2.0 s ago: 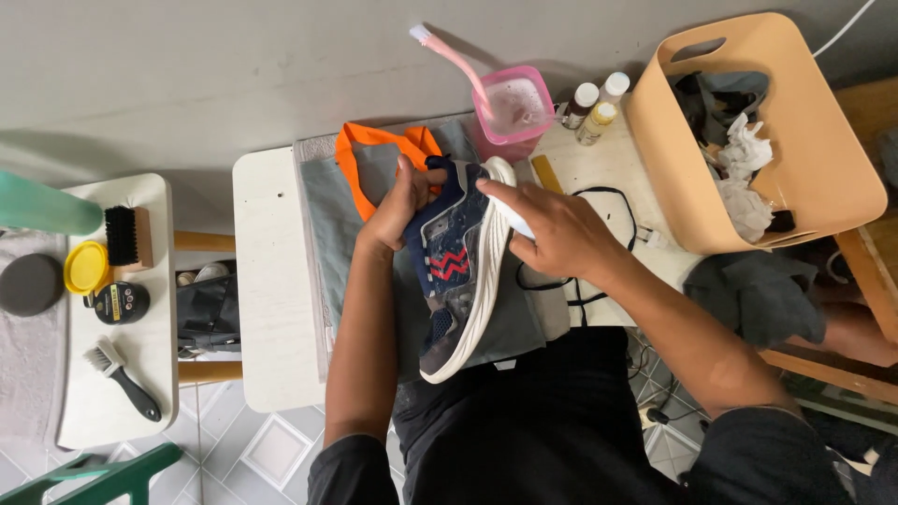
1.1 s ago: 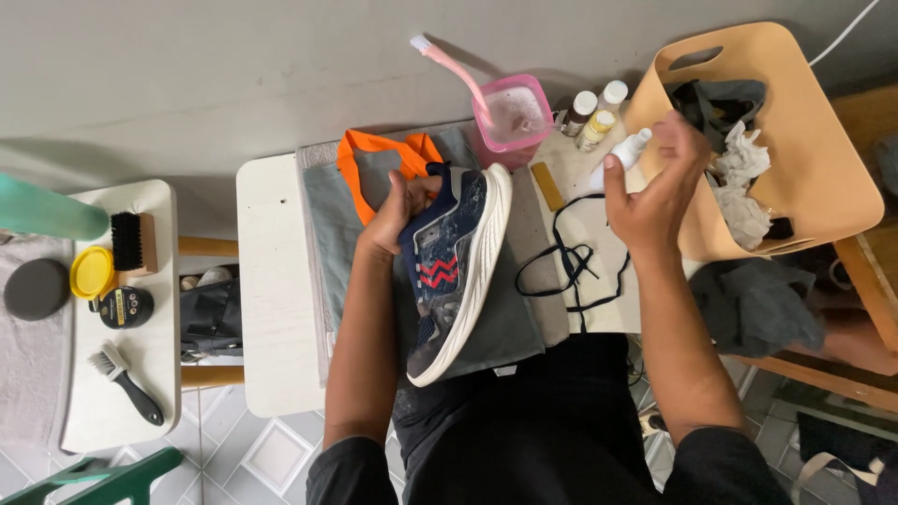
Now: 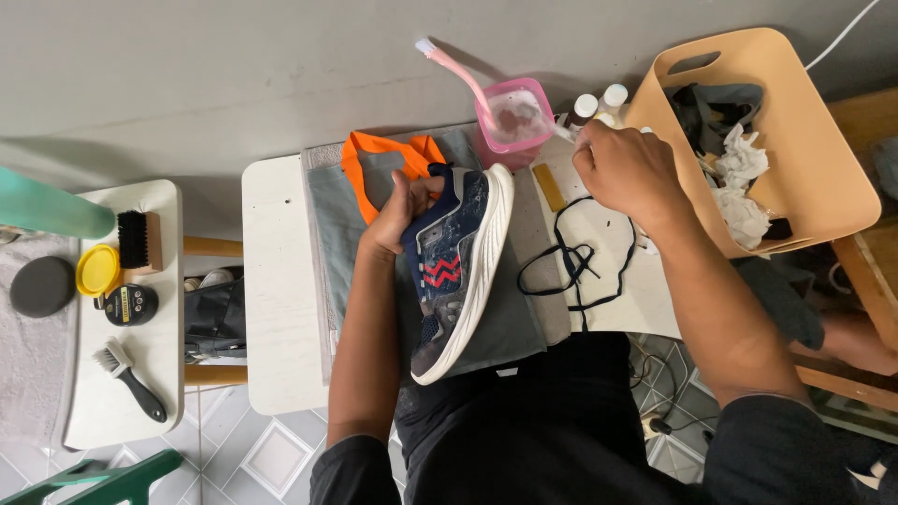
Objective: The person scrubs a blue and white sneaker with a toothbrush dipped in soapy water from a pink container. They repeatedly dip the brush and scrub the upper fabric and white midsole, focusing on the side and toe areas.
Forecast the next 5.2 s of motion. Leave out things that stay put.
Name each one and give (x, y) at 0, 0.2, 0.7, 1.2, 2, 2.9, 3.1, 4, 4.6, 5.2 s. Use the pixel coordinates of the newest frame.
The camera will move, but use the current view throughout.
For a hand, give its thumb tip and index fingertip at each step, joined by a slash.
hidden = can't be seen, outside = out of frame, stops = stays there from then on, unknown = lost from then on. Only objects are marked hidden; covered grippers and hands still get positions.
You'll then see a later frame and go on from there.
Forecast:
clear toothbrush: (557, 130) (555, 136) (544, 134) (542, 128) (507, 237) (495, 229) (485, 253) (505, 243) (511, 266) (502, 255)
left hand: (401, 160)/(474, 177) (402, 162)/(473, 178) (403, 160)/(475, 177) (398, 163)/(471, 179) (411, 168)/(480, 189) (414, 170)/(475, 194) (414, 174)/(469, 196) (410, 172)/(475, 195) (408, 161)/(475, 197) (407, 165)/(473, 202)
right hand: (586, 151)/(584, 149) (582, 151)/(586, 156) (580, 137)/(581, 143) (583, 140)/(579, 141) (548, 236)/(546, 246) (535, 240)/(538, 252) (527, 245)/(532, 262) (544, 240)/(547, 262) (553, 261)/(557, 278) (543, 247)/(551, 269)

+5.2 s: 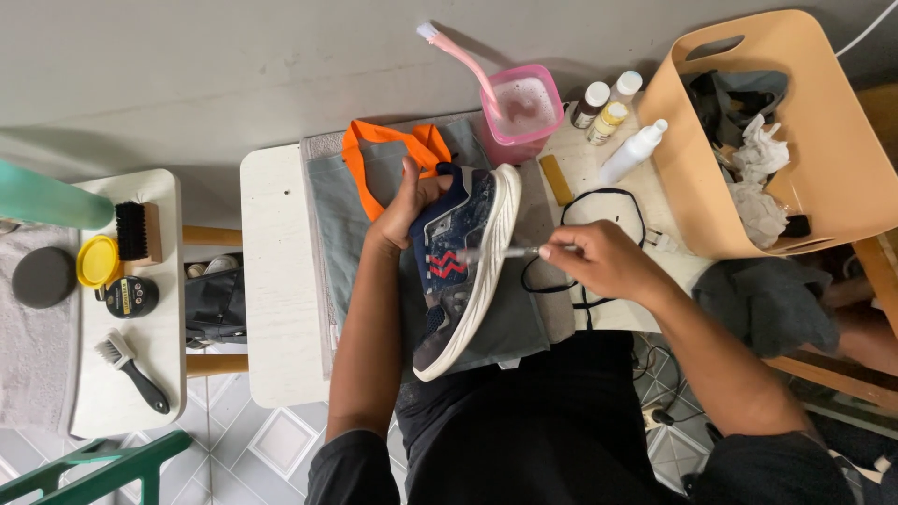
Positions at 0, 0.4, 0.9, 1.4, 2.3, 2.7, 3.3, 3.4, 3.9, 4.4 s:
clear toothbrush: (507, 252) (518, 236) (512, 240) (498, 254) (500, 228) (508, 249) (510, 284) (516, 252) (509, 279) (500, 312)
left hand: (409, 157)/(478, 195) (403, 177)/(475, 197) (396, 183)/(487, 192) (409, 174)/(486, 189) (409, 171)/(482, 192) (406, 169)/(483, 191) (399, 162)/(482, 187) stops
right hand: (549, 245)/(557, 268) (563, 233)/(570, 252) (560, 232)/(571, 249) (538, 245)/(559, 262) (543, 224)/(564, 245) (552, 246)/(565, 267) (559, 279)/(571, 299) (563, 253)/(576, 273) (552, 275)/(569, 302) (549, 296)/(568, 317)

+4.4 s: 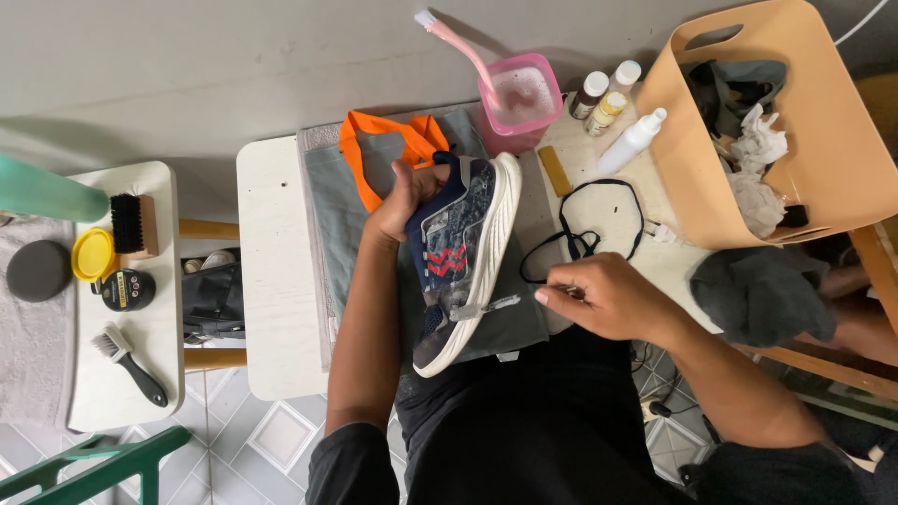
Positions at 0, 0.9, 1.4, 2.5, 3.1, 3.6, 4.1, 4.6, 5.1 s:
clear toothbrush: (500, 303) (489, 269) (485, 254) (482, 249) (487, 217) (488, 216) (519, 210) (516, 262) (519, 251)
right hand: (548, 287)/(567, 307) (533, 264)/(556, 284) (530, 251)/(550, 273) (521, 233)/(540, 252) (529, 216)/(548, 231) (531, 213)/(547, 233) (564, 211)/(569, 231) (563, 254)/(573, 276) (568, 249)/(582, 269)

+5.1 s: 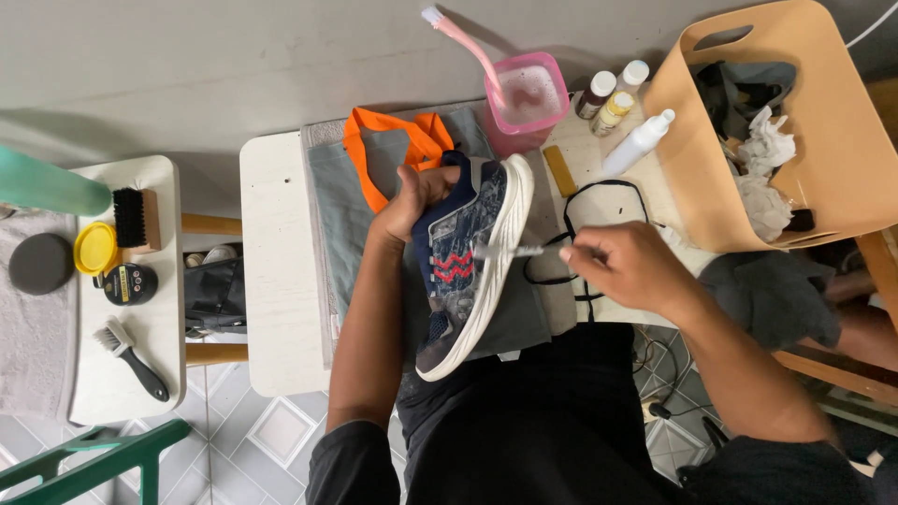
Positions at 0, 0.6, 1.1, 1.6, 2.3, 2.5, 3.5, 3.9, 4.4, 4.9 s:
clear toothbrush: (523, 251) (518, 252) (519, 264) (513, 278) (533, 205) (528, 217) (520, 220) (512, 231) (500, 241) (488, 239)
right hand: (573, 249)/(586, 270) (562, 247)/(578, 274) (564, 267)/(583, 290) (557, 273)/(571, 300) (579, 212)/(591, 235) (570, 217)/(585, 238) (563, 220)/(573, 246) (555, 230)/(564, 258) (542, 237)/(558, 265) (530, 235)/(548, 262)

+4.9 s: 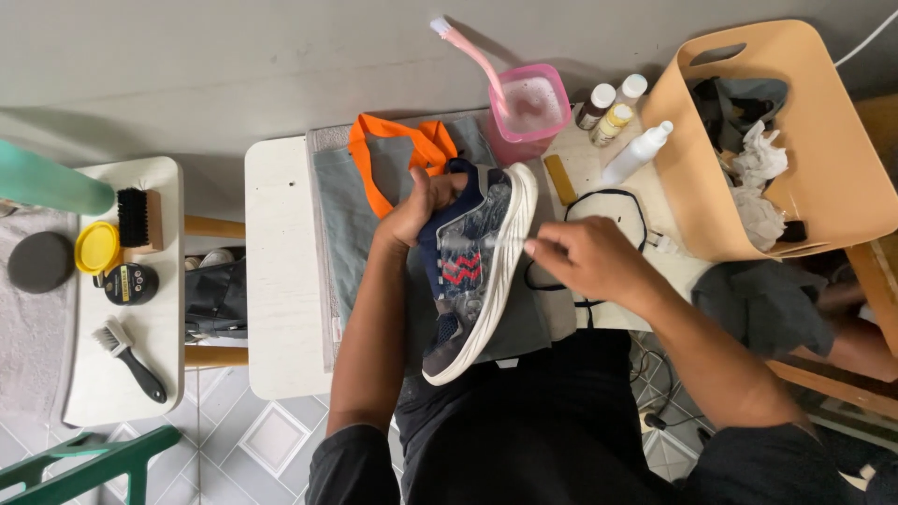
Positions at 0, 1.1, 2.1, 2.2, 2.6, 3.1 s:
clear toothbrush: (492, 243) (513, 262) (496, 261) (495, 258) (497, 253) (493, 251)
right hand: (534, 239)/(551, 266) (560, 260)/(579, 279) (538, 252)/(557, 277) (539, 250)/(556, 273) (540, 244)/(557, 267) (534, 244)/(549, 266)

